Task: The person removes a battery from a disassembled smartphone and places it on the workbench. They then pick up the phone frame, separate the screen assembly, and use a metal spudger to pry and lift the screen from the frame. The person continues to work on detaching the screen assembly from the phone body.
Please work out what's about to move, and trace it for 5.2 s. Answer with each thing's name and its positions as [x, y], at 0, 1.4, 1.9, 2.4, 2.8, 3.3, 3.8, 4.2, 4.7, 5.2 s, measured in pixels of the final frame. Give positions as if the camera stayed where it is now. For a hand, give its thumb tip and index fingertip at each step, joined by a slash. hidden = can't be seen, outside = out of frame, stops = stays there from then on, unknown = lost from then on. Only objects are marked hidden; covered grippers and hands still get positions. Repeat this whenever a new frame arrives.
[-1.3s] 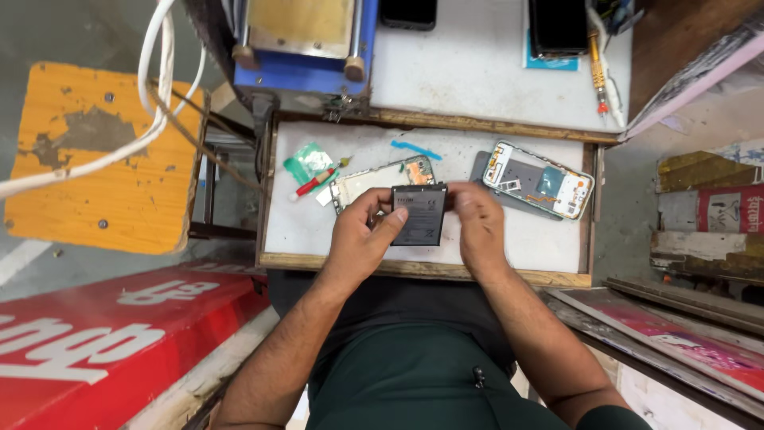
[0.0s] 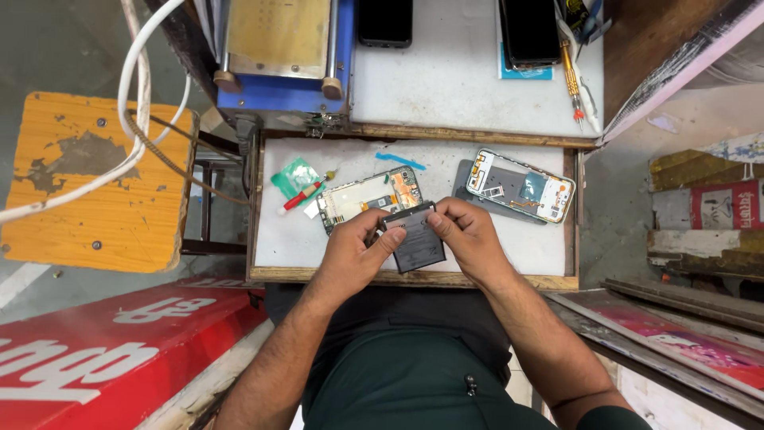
flat black phone battery: [414, 238] [462, 78] stops
phone frame with copper-covered circuit board: [370, 198] [364, 205] [387, 215] [378, 218] [383, 215] [382, 211] [384, 212] [384, 205] stops
left hand: [402, 233]/[400, 228] [332, 232]/[313, 192] [392, 251]/[367, 202] [399, 250]/[368, 213] [396, 253]/[368, 213] [395, 252]/[368, 214] [396, 252]/[365, 214] [389, 247]/[363, 209] [384, 263]/[357, 205] [385, 265]/[358, 205]
right hand: [432, 217]/[428, 225] [498, 139]/[495, 119] [443, 193]/[434, 165] [421, 202]/[416, 161] [441, 169]/[436, 139] [415, 208]/[414, 187] [406, 209]/[410, 201] [381, 247]/[382, 235] [379, 251]/[378, 241] [388, 258]/[387, 251]

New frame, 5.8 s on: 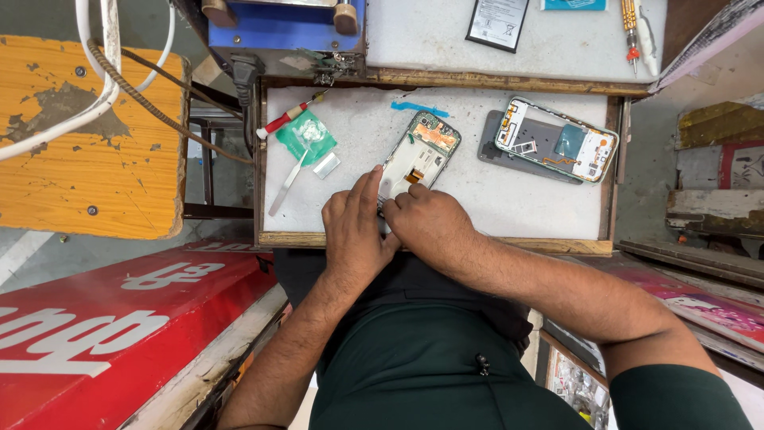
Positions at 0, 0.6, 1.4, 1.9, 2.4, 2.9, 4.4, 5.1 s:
phone frame with copper-covered circuit board: [415, 162] [416, 162] [417, 163] [416, 163] [414, 166] [429, 160] [427, 181] [425, 186]
phone screen panel with silver back and flex cable: hidden hidden hidden hidden hidden [450, 165] [445, 187] [449, 189]
left hand: [398, 233]/[377, 169] [406, 225]/[379, 170] [407, 224]/[381, 170] [408, 224]/[384, 170] [405, 221]/[383, 172] [405, 225]/[365, 170] [394, 251]/[372, 170] [392, 255]/[371, 172]
right hand: [404, 225]/[404, 214] [393, 221]/[407, 208] [396, 212]/[405, 204] [398, 206]/[406, 200] [408, 193]/[409, 187] [452, 203]/[480, 143] [445, 201]/[494, 122] [473, 178]/[491, 158]

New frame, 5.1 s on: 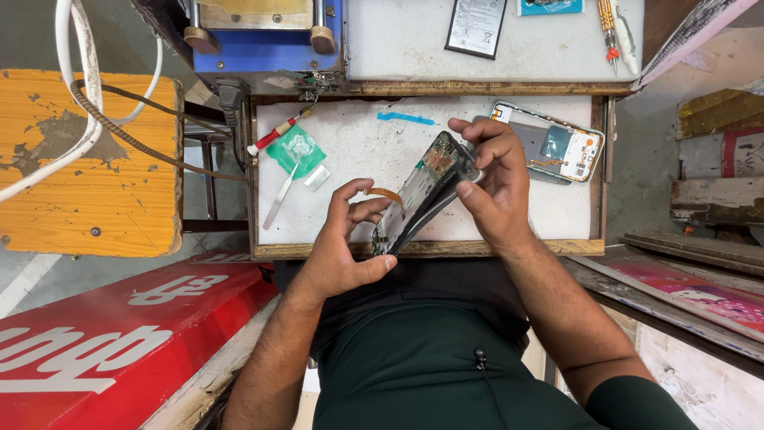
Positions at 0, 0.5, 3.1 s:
phone frame with copper-covered circuit board: [418, 193] [404, 175] [394, 178]
phone screen panel with silver back and flex cable: [442, 196] [447, 183] outside
left hand: [390, 262]/[366, 182] [400, 246]/[357, 178] [381, 148]/[374, 148]
right hand: [463, 184]/[480, 164] [461, 182]/[484, 128] outside

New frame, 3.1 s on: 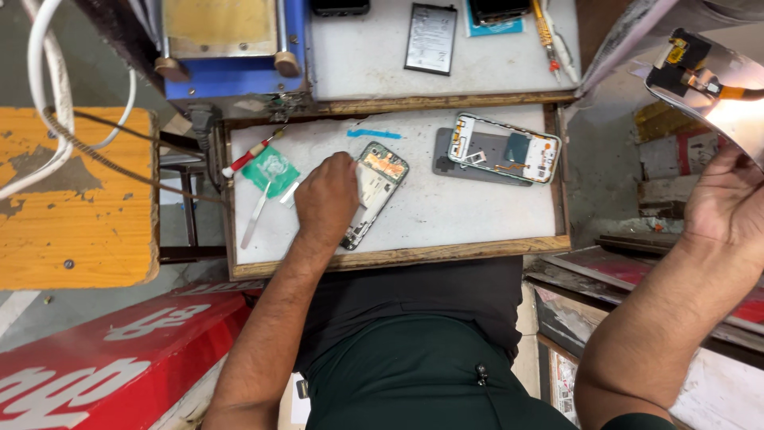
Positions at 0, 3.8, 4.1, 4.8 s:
phone frame with copper-covered circuit board: [370, 193] [374, 189] [377, 191] [390, 193]
left hand: [356, 165]/[349, 165] [364, 232]/[344, 186] [366, 234]/[345, 192] [377, 237]/[352, 206]

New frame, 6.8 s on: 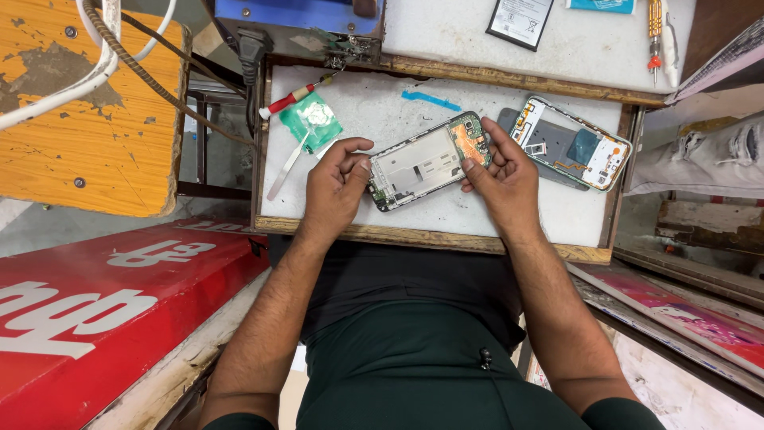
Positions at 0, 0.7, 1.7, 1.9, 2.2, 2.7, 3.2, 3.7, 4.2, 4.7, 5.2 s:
phone frame with copper-covered circuit board: [427, 162] [414, 165] [411, 149] [410, 153] [416, 163] [427, 175] [429, 180] [430, 181] [410, 157] [406, 156] [408, 52]
left hand: [368, 163]/[372, 146] [347, 151]/[352, 135] [385, 128]/[427, 116] [380, 123]/[433, 123] [394, 144]/[433, 129] [419, 177]/[438, 138] [422, 186]/[443, 145] [427, 183]/[444, 144] [378, 136]/[425, 123] [371, 136]/[422, 124] [416, 109]/[400, 37]
right hand: [469, 162]/[486, 120] [498, 156]/[494, 129] [490, 159]/[483, 140] [465, 169]/[459, 158] [449, 148]/[461, 129] [463, 140]/[465, 138] [468, 146]/[466, 149] [475, 150]/[475, 153] [598, 261]/[591, 252] [709, 232]/[707, 221] [589, 219]/[582, 208]

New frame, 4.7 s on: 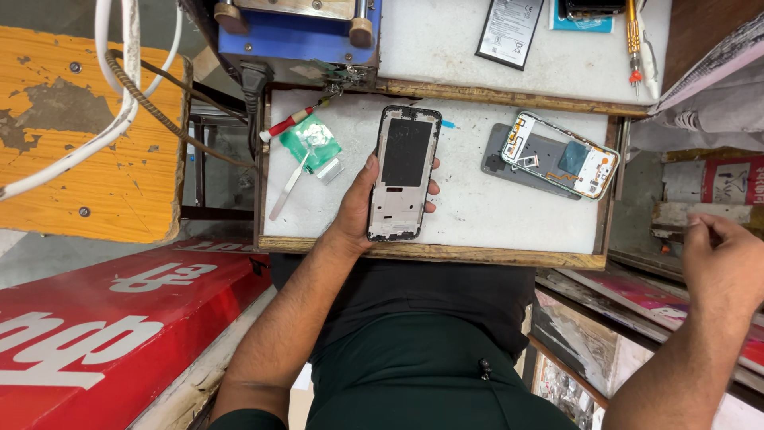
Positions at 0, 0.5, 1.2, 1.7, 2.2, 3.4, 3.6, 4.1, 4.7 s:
phone frame with copper-covered circuit board: [403, 173] [402, 77] outside outside outside outside stops
white phone inner housing: [559, 154] [559, 154] [559, 154] [544, 152] [530, 160] stops
left hand: [369, 155]/[418, 141] [412, 130]/[394, 64] outside outside outside outside outside outside outside
right hand: [699, 234]/[697, 223] [583, 226]/[576, 216] [500, 214]/[492, 203] [522, 181]/[523, 171] [520, 183]/[512, 177] [425, 239]/[425, 238] [437, 250]/[432, 252] [451, 261]/[432, 264] [449, 245]/[432, 249]

